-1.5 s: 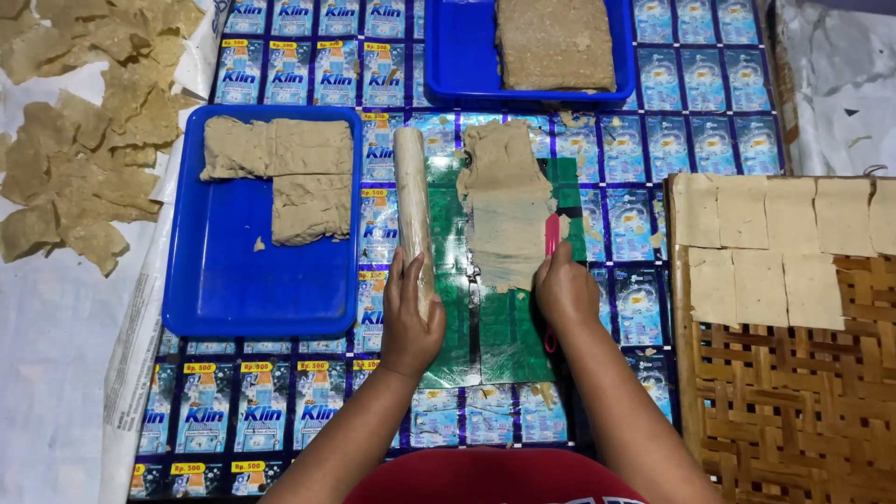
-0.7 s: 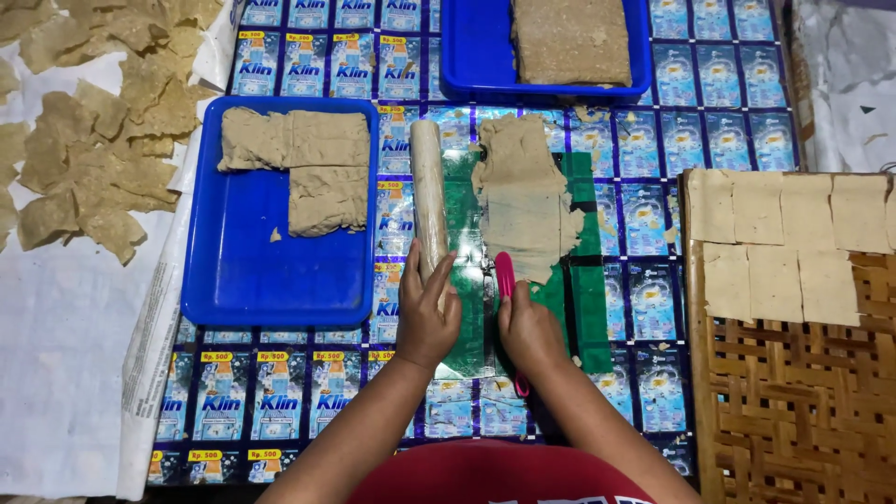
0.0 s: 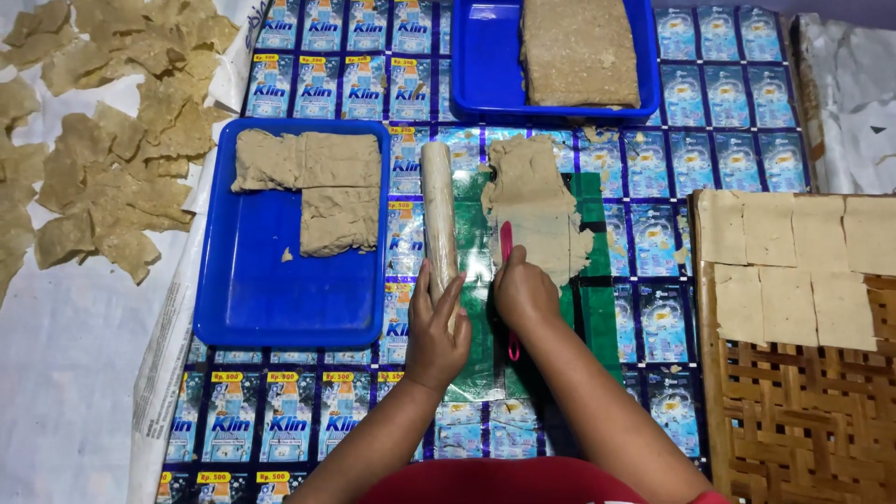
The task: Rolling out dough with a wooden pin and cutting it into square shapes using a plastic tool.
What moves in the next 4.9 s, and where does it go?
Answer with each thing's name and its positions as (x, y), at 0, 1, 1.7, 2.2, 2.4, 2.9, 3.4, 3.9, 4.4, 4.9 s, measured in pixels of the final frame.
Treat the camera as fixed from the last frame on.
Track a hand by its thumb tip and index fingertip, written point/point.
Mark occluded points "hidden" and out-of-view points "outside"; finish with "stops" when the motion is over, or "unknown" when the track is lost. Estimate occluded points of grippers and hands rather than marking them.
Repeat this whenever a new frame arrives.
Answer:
wooden rolling pin: (440, 235) (440, 235) (440, 238) (440, 243) (440, 238) (438, 236) (437, 242) (437, 240) (437, 243) (420, 245)
pink plastic spatula: (508, 273) (635, 227) (562, 224) (646, 273) (635, 275) (565, 276) (559, 302) (575, 286) (611, 275) (610, 294)
left hand: (461, 314)/(463, 277) (458, 310)/(462, 274) (459, 311)/(462, 276) (458, 314)/(461, 278) (457, 312)/(462, 277) (456, 310)/(460, 275) (456, 313)/(459, 278) (457, 314)/(459, 279) (459, 314)/(458, 277) (554, 303)/(530, 253)
right hand: (504, 266)/(517, 264) (615, 233)/(620, 229) (541, 235)/(549, 230) (628, 274)/(628, 269) (621, 283)/(621, 276) (552, 281)/(554, 275) (552, 306)/(556, 300) (571, 279)/(582, 288) (606, 271)/(610, 261) (595, 296)/(589, 281)

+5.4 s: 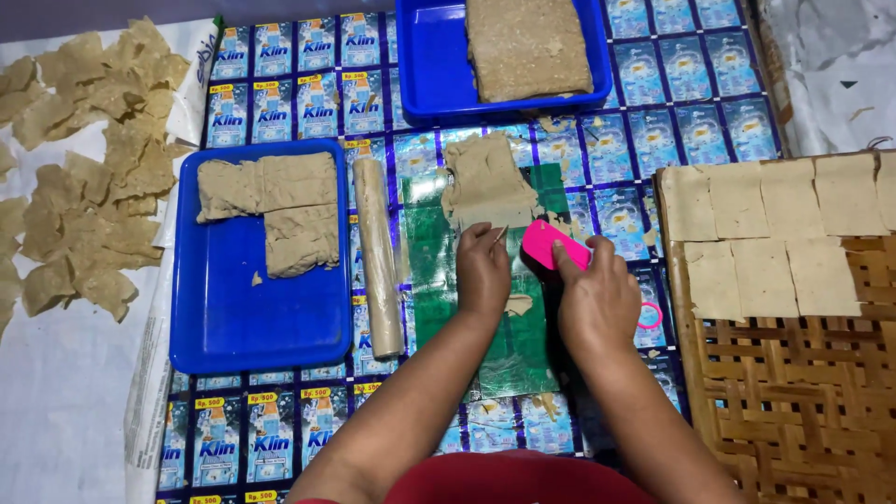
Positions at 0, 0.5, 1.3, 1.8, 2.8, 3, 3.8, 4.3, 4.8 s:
pink plastic spatula: (580, 269) (581, 286) (581, 286) (581, 286) (588, 288) (578, 283) (499, 310) (512, 258) (552, 272)
thin cut dough square: (504, 241) (464, 271) (808, 316) (879, 266) (856, 291) stops
left hand: (499, 245)/(500, 231) (446, 265)/(459, 255) (593, 372)/(598, 332) (594, 367)/(596, 326) (558, 356)/(561, 318) (483, 330)/(467, 295) (472, 332)/(435, 291) stops
right hand: (567, 274)/(555, 247) (525, 262)/(505, 250) (851, 311)/(834, 289) (891, 296)/outside (636, 286)/(641, 285) (583, 295)/(580, 271) (512, 321)/(482, 308) (511, 262)/(514, 255) (546, 273)/(552, 268)

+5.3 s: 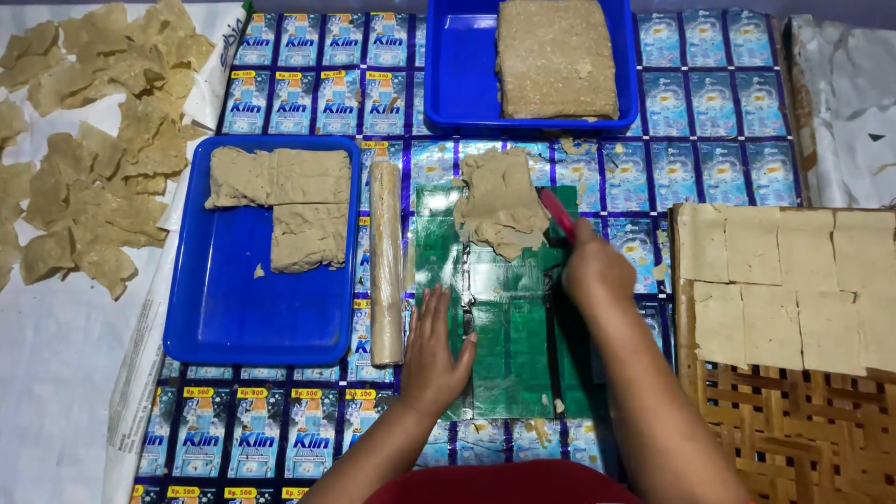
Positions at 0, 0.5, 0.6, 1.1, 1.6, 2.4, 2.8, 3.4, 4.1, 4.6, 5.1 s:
wooden rolling pin: (386, 260) (386, 260) (386, 260) (386, 260) (386, 260) (386, 260) (386, 260) (383, 266) (487, 217) (482, 230) (488, 233)
pink plastic spatula: (571, 231) (546, 161) (550, 156) (551, 247) (515, 243) (524, 225) (523, 222) (605, 258) hidden hidden hidden
beige dough sheet with ragged edges: (501, 200) (496, 199) (495, 197) (493, 241) (499, 237) (503, 221) (501, 224) (493, 211) stops
left hand: (468, 333)/(443, 291) (462, 178)/(448, 150) (465, 167)/(446, 140) (484, 271)/(490, 245) (476, 277)/(487, 206) (502, 261)/(494, 187) (507, 235)/(492, 183) (396, 304)/(358, 250) (479, 236)/(463, 196) (459, 211)/(447, 210) (448, 198)/(435, 143)
right hand: (576, 249)/(575, 234) (551, 159)/(549, 149) (552, 159)/(548, 150) (529, 262)/(542, 253) (498, 263)/(520, 226) (513, 249)/(509, 191) (503, 241)/(508, 194) (591, 268)/(623, 234) (544, 184)/(550, 201) (538, 201)/(547, 215) (537, 195)/(551, 147)

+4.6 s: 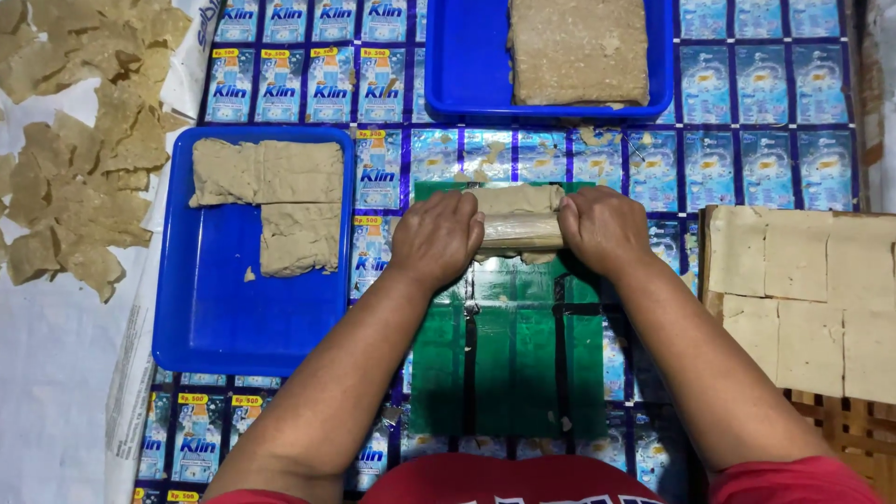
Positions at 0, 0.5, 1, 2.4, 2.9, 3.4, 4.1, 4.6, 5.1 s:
wooden rolling pin: (504, 231) (510, 233) (505, 260) (496, 317) (499, 256) (497, 295) (498, 300) (491, 311) (500, 252)
left hand: (480, 216)/(468, 214) (468, 201)/(455, 142) (471, 244)/(457, 199) (469, 327)/(460, 283) (465, 214)/(450, 174) (463, 283)/(453, 243) (467, 285)/(454, 245) (461, 320)/(448, 274) (459, 205)/(441, 155)
right hand: (565, 203)/(573, 217) (564, 196)/(580, 144) (553, 237)/(573, 189) (549, 324)/(580, 274) (547, 211)/(568, 168) (546, 277)/(575, 231) (546, 278)/(575, 235) (543, 321)/(579, 271) (548, 199)/(574, 151)

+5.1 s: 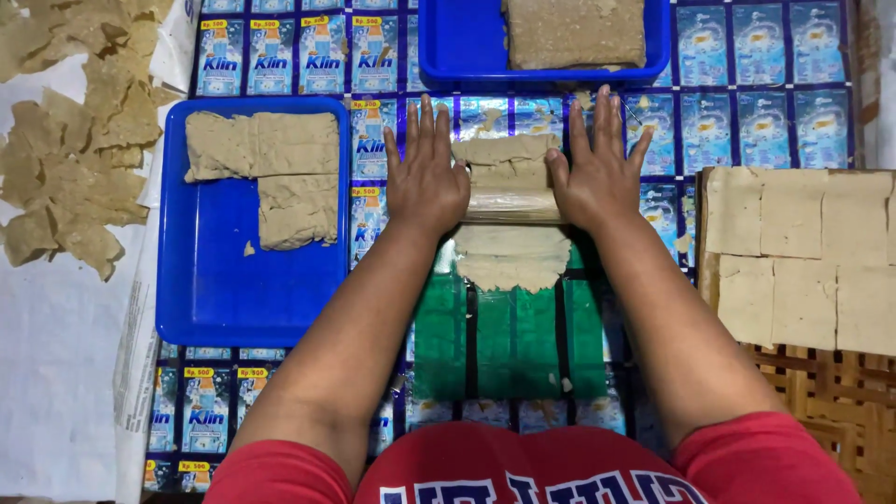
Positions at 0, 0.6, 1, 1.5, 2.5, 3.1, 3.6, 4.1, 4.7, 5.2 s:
wooden rolling pin: (504, 207) (506, 264) (504, 264) (504, 213) (505, 264) (503, 277) (515, 223) (424, 199) (396, 220) (398, 218)
pink plastic spatula: (635, 237) (635, 237) (635, 237) (635, 237) (635, 237) (635, 237) (635, 237) (618, 236) (626, 227) (591, 222)
left hand: (460, 163)/(441, 109) (463, 279)/(453, 238) (468, 270)/(451, 224) (461, 180)/(441, 126) (469, 285)/(457, 239) (468, 288)/(454, 238) (479, 203)/(450, 159) (424, 268)/(382, 242) (398, 290)/(372, 261) (399, 290)/(374, 262)
right hand: (553, 154)/(580, 103) (556, 270)/(583, 223) (549, 266)/(585, 216) (553, 161)/(577, 109) (554, 277)/(582, 228) (548, 293)/(580, 240) (598, 163)/(609, 131) (617, 247)/(619, 211) (608, 230)/(610, 222) (575, 224)/(578, 217)

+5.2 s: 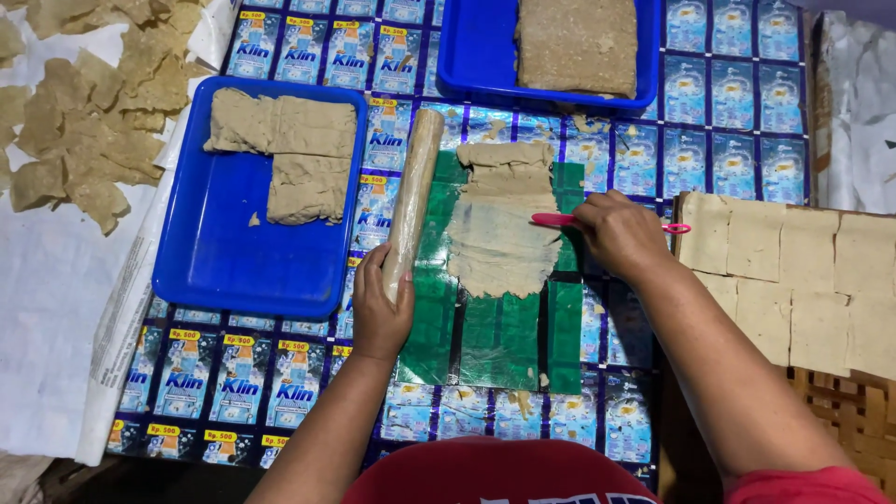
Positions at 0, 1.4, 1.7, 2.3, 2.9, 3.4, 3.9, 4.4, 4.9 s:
pink plastic spatula: (594, 223) (618, 274) (609, 276) (563, 275) (523, 267) (601, 284) (556, 301) (551, 286) (540, 317)
right hand: (576, 227)/(579, 221) (606, 276)/(604, 267) (596, 277)/(595, 270) (551, 275)/(550, 268) (512, 270)/(517, 264) (594, 282)/(592, 273) (556, 289)/(571, 291) (550, 271)/(566, 272) (540, 299)/(555, 301)

